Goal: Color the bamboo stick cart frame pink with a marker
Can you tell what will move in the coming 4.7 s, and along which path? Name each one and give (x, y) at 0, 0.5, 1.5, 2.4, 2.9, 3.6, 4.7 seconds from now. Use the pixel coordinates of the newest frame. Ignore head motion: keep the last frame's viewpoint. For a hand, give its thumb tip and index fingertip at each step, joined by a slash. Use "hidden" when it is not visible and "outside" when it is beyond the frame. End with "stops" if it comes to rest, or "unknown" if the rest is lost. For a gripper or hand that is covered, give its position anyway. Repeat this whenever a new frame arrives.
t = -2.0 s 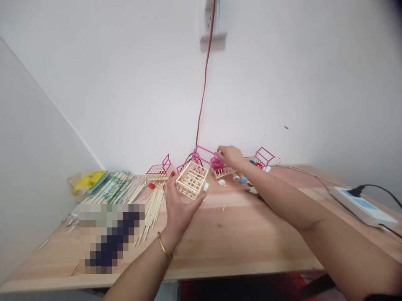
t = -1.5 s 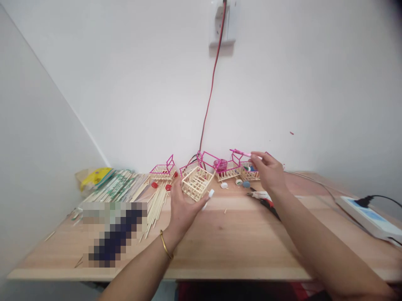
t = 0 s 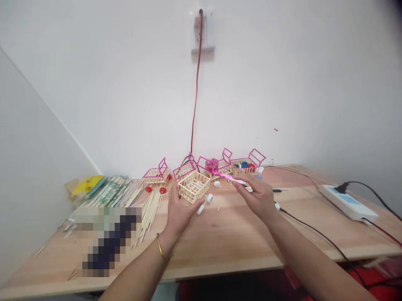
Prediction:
bamboo stick cart with white wheels: (195, 187) (197, 188) (204, 193) (205, 197) (206, 199) stops
pink and white marker: (232, 179) (232, 181) (240, 183) (243, 183) (242, 178) (239, 183) (239, 184)
left hand: (201, 199)/(184, 181) (200, 196)/(188, 182) (195, 194)/(196, 188) (191, 191)/(200, 194) (190, 193)/(198, 195) (188, 192)/(201, 196) (190, 192)/(207, 197)
right hand: (235, 183)/(231, 179) (237, 187)/(232, 182) (248, 185)/(244, 182) (251, 185)/(250, 182) (250, 182)/(248, 178) (247, 188)/(246, 183) (247, 188)/(246, 183)

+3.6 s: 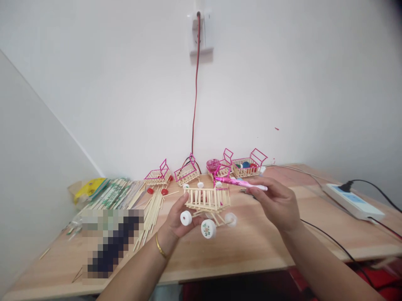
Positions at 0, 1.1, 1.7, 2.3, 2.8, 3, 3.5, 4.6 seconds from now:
pink and white marker: (241, 183) (240, 184) (243, 183) (244, 185) (244, 184) (245, 185) (245, 182) (252, 180)
right hand: (248, 188)/(247, 183) (248, 188)/(247, 183) (252, 189)/(249, 184) (249, 188)/(248, 187) (245, 187)/(243, 187) (248, 187)/(245, 186) (249, 184)/(246, 184) (260, 183)/(258, 181)

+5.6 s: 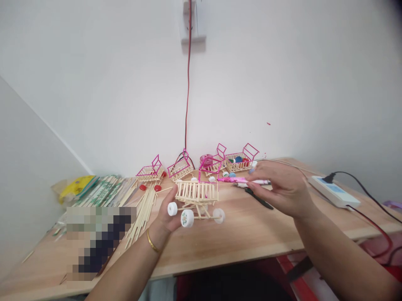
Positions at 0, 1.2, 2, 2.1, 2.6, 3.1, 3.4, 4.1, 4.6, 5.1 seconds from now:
pink and white marker: (244, 180) (242, 185) (242, 178) (237, 178) (220, 168) (217, 172) (218, 178) (219, 178) (225, 183) (227, 180)
left hand: (181, 183)/(199, 184) (181, 186)/(194, 190) (203, 201)/(184, 185) (204, 201)/(184, 185) (204, 204)/(189, 184) (205, 207)/(195, 184) (205, 207)/(196, 185) (206, 209)/(196, 187) stops
right hand: (249, 181)/(248, 183) (243, 185)/(241, 187) (246, 179)/(242, 177) (241, 178)/(238, 176) (221, 167)/(217, 167) (216, 173)/(211, 172) (218, 180)/(212, 179) (218, 181)/(212, 179) (223, 185)/(217, 183) (225, 182)/(219, 180)

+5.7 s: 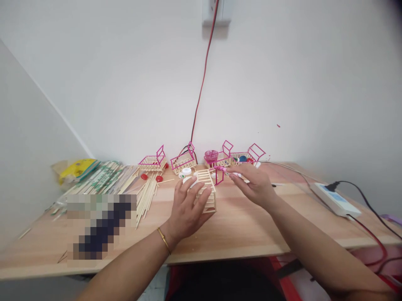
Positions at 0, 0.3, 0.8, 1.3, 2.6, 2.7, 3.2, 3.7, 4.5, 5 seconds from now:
bamboo stick cart with white wheels: (205, 187) (206, 187) (206, 187) (206, 187) (198, 184) (198, 184) (197, 184) (196, 183) (192, 177) (195, 180)
pink and white marker: (231, 172) (224, 176) (222, 176) (223, 174) (219, 188) (219, 187) (221, 189) (224, 188) (236, 182) (257, 158)
left hand: (214, 208)/(210, 191) (214, 209)/(215, 194) (214, 208)/(215, 194) (214, 209)/(214, 194) (209, 198)/(196, 179) (209, 198)/(195, 179) (209, 197)/(194, 178) (207, 195)/(191, 176) (198, 188)/(179, 169) (178, 170)/(194, 171)
right hand: (232, 176)/(226, 172) (226, 180)/(219, 174) (222, 177)/(216, 173) (225, 176)/(220, 172) (222, 194)/(217, 190) (222, 194)/(217, 189) (223, 195)/(219, 190) (226, 196)/(222, 192) (238, 188)/(234, 182) (268, 160)/(260, 156)

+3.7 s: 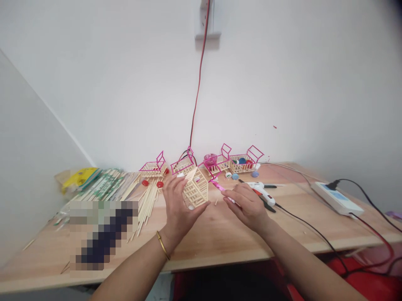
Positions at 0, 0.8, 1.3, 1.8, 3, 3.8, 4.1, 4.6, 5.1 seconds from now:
bamboo stick cart with white wheels: (195, 187) (191, 182) (195, 185) (195, 187) (189, 190) (188, 191) (187, 191) (188, 193) (190, 195)
pink and white marker: (223, 191) (234, 185) (253, 161) (245, 166) (240, 173) (236, 179) (237, 180) (240, 175) (248, 170)
left hand: (207, 199)/(189, 181) (198, 193)/(178, 175) (177, 175)/(193, 176) (179, 178)/(197, 186) (185, 192)/(201, 193) (186, 191)/(202, 193) (187, 192)/(203, 194) (185, 190)/(202, 193) (186, 190)/(204, 196)
right hand: (226, 199)/(221, 195) (237, 191)/(232, 185) (264, 162)/(256, 159) (255, 168)/(248, 163) (252, 176)/(245, 171) (250, 182)/(242, 176) (251, 183)/(244, 176) (253, 179)/(246, 173) (261, 173)/(254, 167)

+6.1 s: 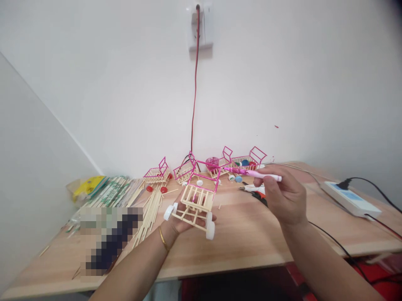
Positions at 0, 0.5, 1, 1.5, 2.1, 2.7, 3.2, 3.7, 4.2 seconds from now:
bamboo stick cart with white wheels: (197, 200) (203, 201) (204, 201) stops
pink and white marker: (252, 174) (241, 174) (227, 180) (227, 184) (227, 189) (226, 191) (231, 183) (238, 175) (243, 173)
left hand: (190, 193)/(205, 202) (188, 187)/(204, 201) (187, 187)/(204, 201) (187, 187)/(205, 199) (189, 186)/(208, 196) (189, 187)/(208, 197) (189, 186)/(207, 192) stops
right hand: (263, 177)/(257, 172) (248, 181)/(244, 173) (235, 188)/(229, 180) (235, 190)/(228, 184) (236, 195)/(229, 187) (235, 197)/(228, 191) (240, 191)/(233, 184) (247, 184)/(242, 175) (249, 181)/(244, 173)

